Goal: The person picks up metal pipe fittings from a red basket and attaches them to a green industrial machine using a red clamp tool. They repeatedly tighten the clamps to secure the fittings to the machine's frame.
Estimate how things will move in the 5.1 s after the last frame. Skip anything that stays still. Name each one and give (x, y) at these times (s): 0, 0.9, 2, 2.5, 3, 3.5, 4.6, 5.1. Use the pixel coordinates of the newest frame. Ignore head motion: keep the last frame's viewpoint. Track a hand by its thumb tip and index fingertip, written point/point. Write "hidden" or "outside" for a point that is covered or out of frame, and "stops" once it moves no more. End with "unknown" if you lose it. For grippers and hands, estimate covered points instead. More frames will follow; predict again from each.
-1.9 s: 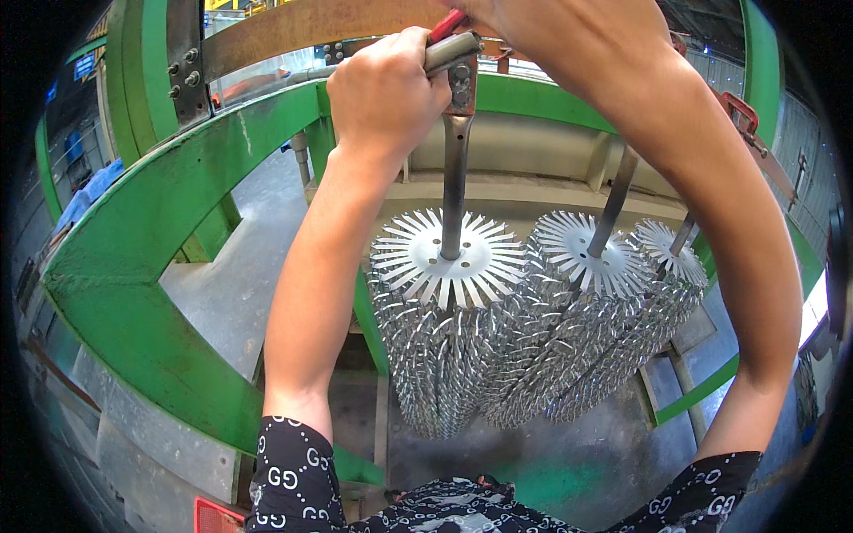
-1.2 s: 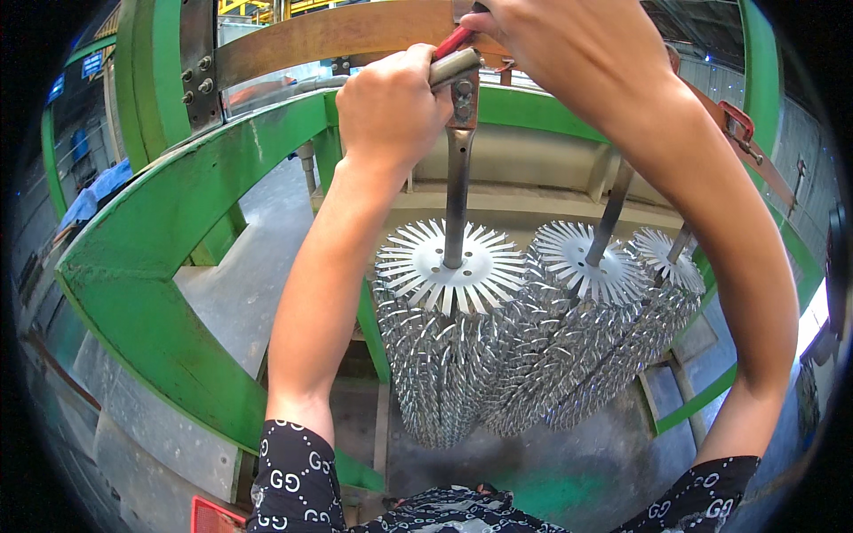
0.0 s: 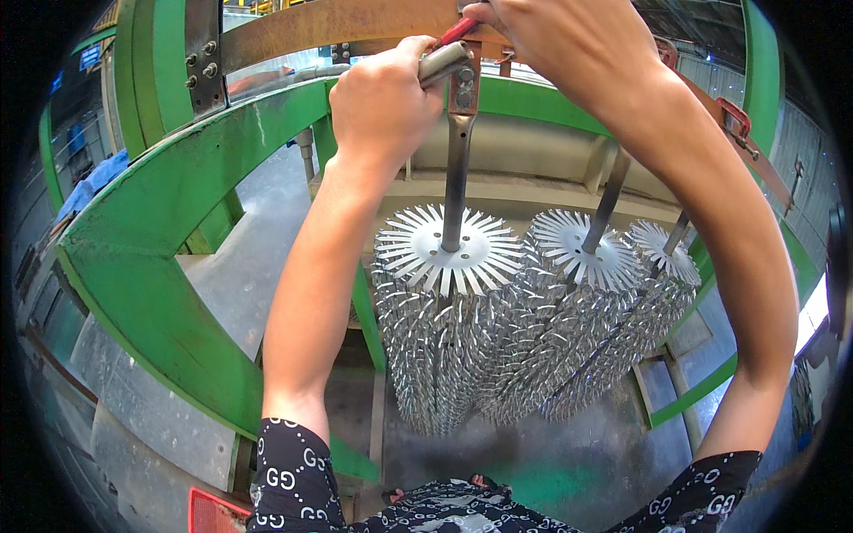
short steel pipe: (443, 61) (432, 24) (456, 11) (468, 37) (472, 17) (433, 30) (482, 15) (472, 15)
red C-clamp: (457, 31) (465, 23) (456, 45) (457, 38) (457, 30) (457, 23) (428, 41) hidden
left hand: (434, 72)/(430, 42) (435, 54)/(425, 8) (467, 25)/outside (491, 42)/(463, 10) (491, 26)/outside (453, 47)/(439, 3) (504, 23)/outside (477, 28)/outside
right hand: (505, 21)/(525, 3) (438, 74)/outside (409, 57)/(464, 10) (427, 39)/outside (424, 39)/(446, 12) (420, 40)/outside (423, 43)/(450, 12) (414, 36)/(445, 9)

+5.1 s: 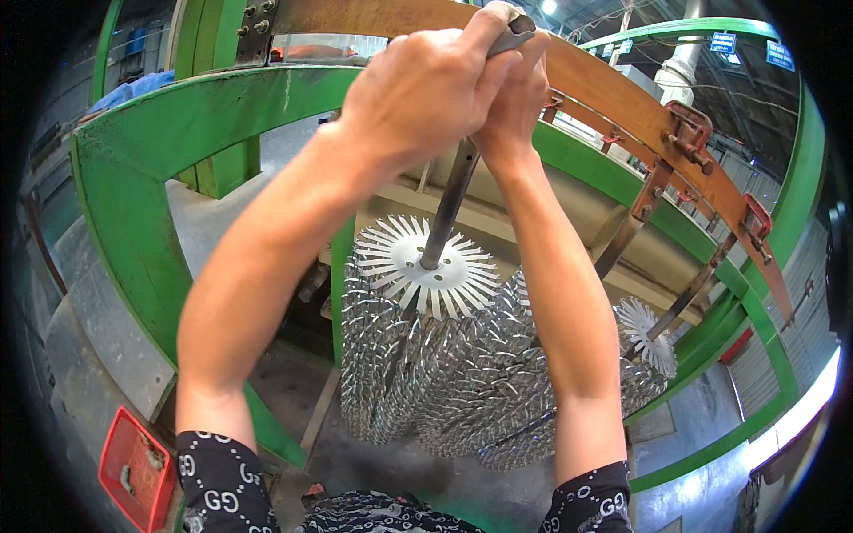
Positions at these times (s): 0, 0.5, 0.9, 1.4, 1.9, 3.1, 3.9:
short steel pipe: (507, 39) (476, 19) (452, 7) (453, 1) hidden (442, 480) (400, 504)
red C-clamp: (690, 133) (690, 133) (690, 133) (690, 133) (690, 133) (691, 425) (460, 495)
left hand: (507, 52)/(498, 1) (530, 15)/(477, 36) (498, 1)/(451, 23) (472, 10)/outside (539, 33)/(496, 14) (478, 483)/(488, 467) (428, 502)/(424, 490)
right hand: (456, 50)/(492, 31) (449, 38)/(489, 22) (435, 32)/(472, 17) (446, 36)/(486, 9) (472, 58)/(492, 32) (688, 420)/(684, 409) (471, 501)/(468, 488)

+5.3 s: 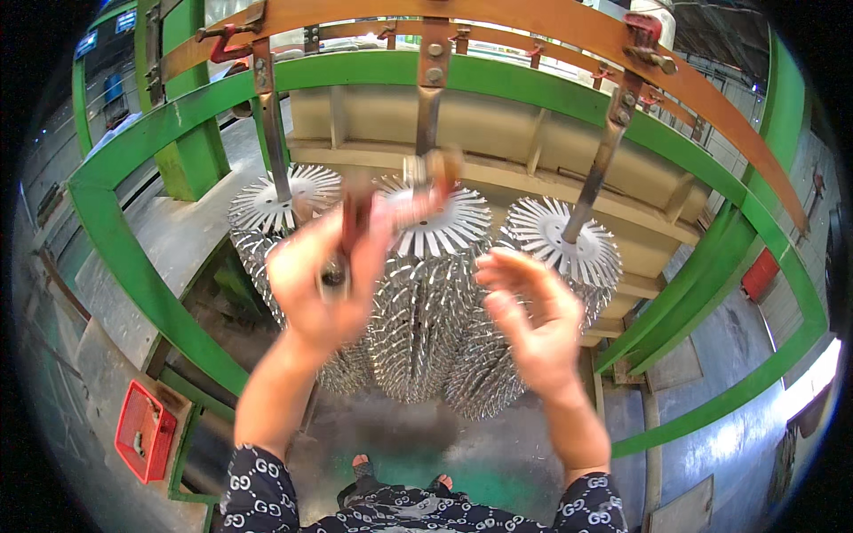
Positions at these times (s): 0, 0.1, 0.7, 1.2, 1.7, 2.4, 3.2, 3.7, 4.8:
short steel pipe: (333, 276) (337, 142) (405, 76) (404, 70) (410, 69) (411, 47) (431, 48) (435, 46) (428, 37)
red C-clamp: (400, 203) (372, 74) (413, 28) (413, 36) (405, 30) (425, 7) (414, 9) (421, 7) (407, 4)
left hand: (374, 231)/(372, 212) (365, 101)/(362, 78) (402, 69)/(409, 30) (412, 56)/(410, 35) (411, 55)/(411, 32) (408, 38)/(417, 11) (416, 44)/(421, 12) (429, 40)/(420, 24) (428, 22)/(422, 18)
right hand: (483, 298)/(494, 252) (524, 238)/(527, 213) (438, 35)/(443, 12) (445, 28)/(442, 13) (427, 24)/outside (452, 15)/(473, 5) (432, 2)/outside (440, 2)/outside outside

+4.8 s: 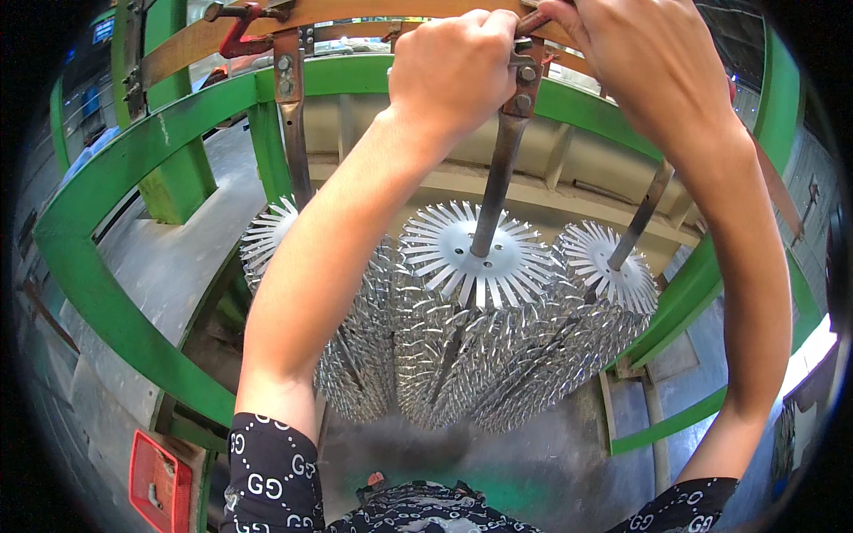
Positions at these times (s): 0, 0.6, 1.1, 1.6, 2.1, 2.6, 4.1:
short steel pipe: (517, 57) (519, 54) (517, 52) (518, 51) (517, 49) (486, 54) (538, 1)
red C-clamp: (532, 21) (530, 24) (528, 21) (530, 20) (529, 21) (513, 28) (510, 40)
left hand: (520, 40)/(512, 34) (519, 41)/(511, 30) (518, 39)/(509, 35) (515, 40)/(509, 36) (516, 42)/(511, 32) (484, 59)/(474, 17) (546, 12)/outside
right hand: (553, 12)/(593, 3) (556, 6)/outside (565, 11)/outside (582, 0)/outside (579, 2)/outside (553, 15)/outside (472, 32)/outside

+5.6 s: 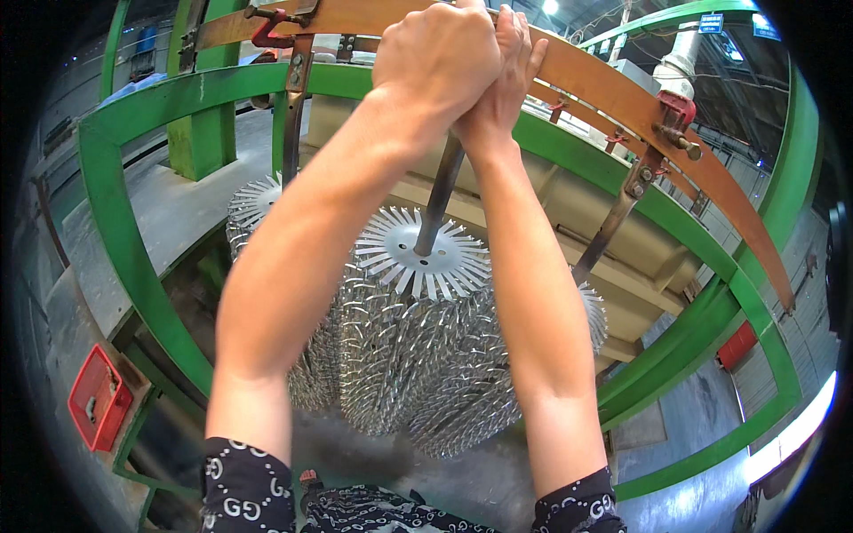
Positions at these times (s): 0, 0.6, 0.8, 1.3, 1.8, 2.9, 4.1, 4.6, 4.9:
short steel pipe: hidden (498, 25) (479, 28) (482, 26) (486, 24) hidden (314, 338) (397, 482) (394, 497)
red C-clamp: hidden (462, 64) (464, 66) (479, 42) (495, 18) hidden hidden hidden hidden
red C-clamp: (676, 120) (676, 120) (676, 120) (676, 120) (676, 120) (676, 120) (772, 140) (502, 502) (434, 489)
left hand: (495, 33)/(458, 36) (500, 37)/(478, 14) (506, 38)/(476, 15) (510, 30)/(471, 42) (510, 25)/(485, 13) (481, 41)/(476, 37) (374, 413)/(412, 411) (416, 487)/(414, 480) (411, 498)/(406, 489)
right hand: (439, 53)/(497, 13) (443, 58)/(474, 24) (455, 52)/(480, 21) (453, 53)/(487, 13) (450, 47)/(489, 14) (439, 54)/(493, 12) (765, 72)/(764, 91) (503, 499)/(509, 499) (438, 488)/(439, 485)

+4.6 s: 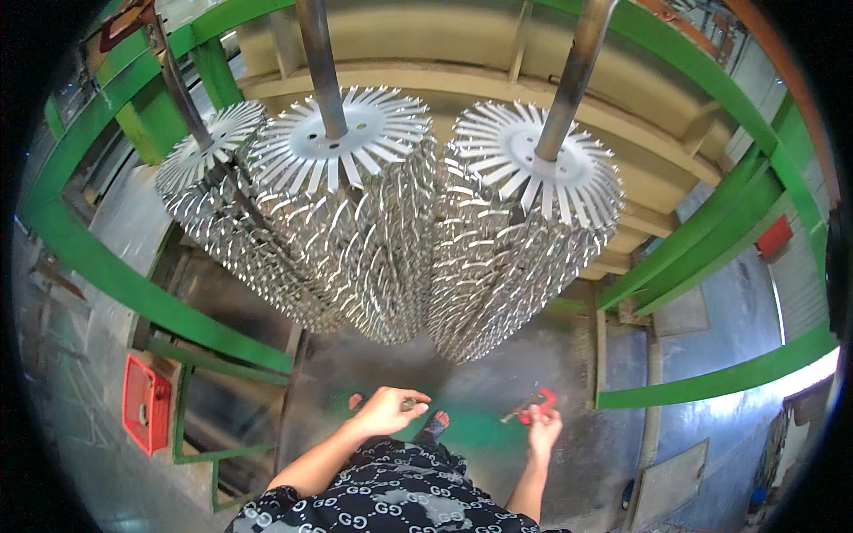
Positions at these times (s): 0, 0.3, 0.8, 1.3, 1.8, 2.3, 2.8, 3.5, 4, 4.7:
short steel pipe: (407, 404) (411, 417) (346, 447) (312, 478) (317, 474) (363, 474) (430, 461) outside outside outside
red C-clamp: (536, 406) (456, 402) (405, 433) (373, 466) (383, 471) (429, 462) (470, 417) outside outside outside
left hand: (426, 408)/(426, 398) (428, 418)/(424, 406) (366, 451)/(359, 438) (324, 474)/(331, 475) (333, 473)/(340, 475) (378, 470)/(389, 475) (463, 451)/(463, 434) outside outside outside
right hand: (534, 406)/(541, 405) (455, 403)/(458, 399) (407, 438)/(406, 433) (364, 475)/(366, 468) (370, 486)/(373, 478) (429, 478)/(428, 468) (476, 436)/(469, 419) (606, 354)/(596, 347) (624, 344)/(614, 339) (707, 261)/(696, 249)

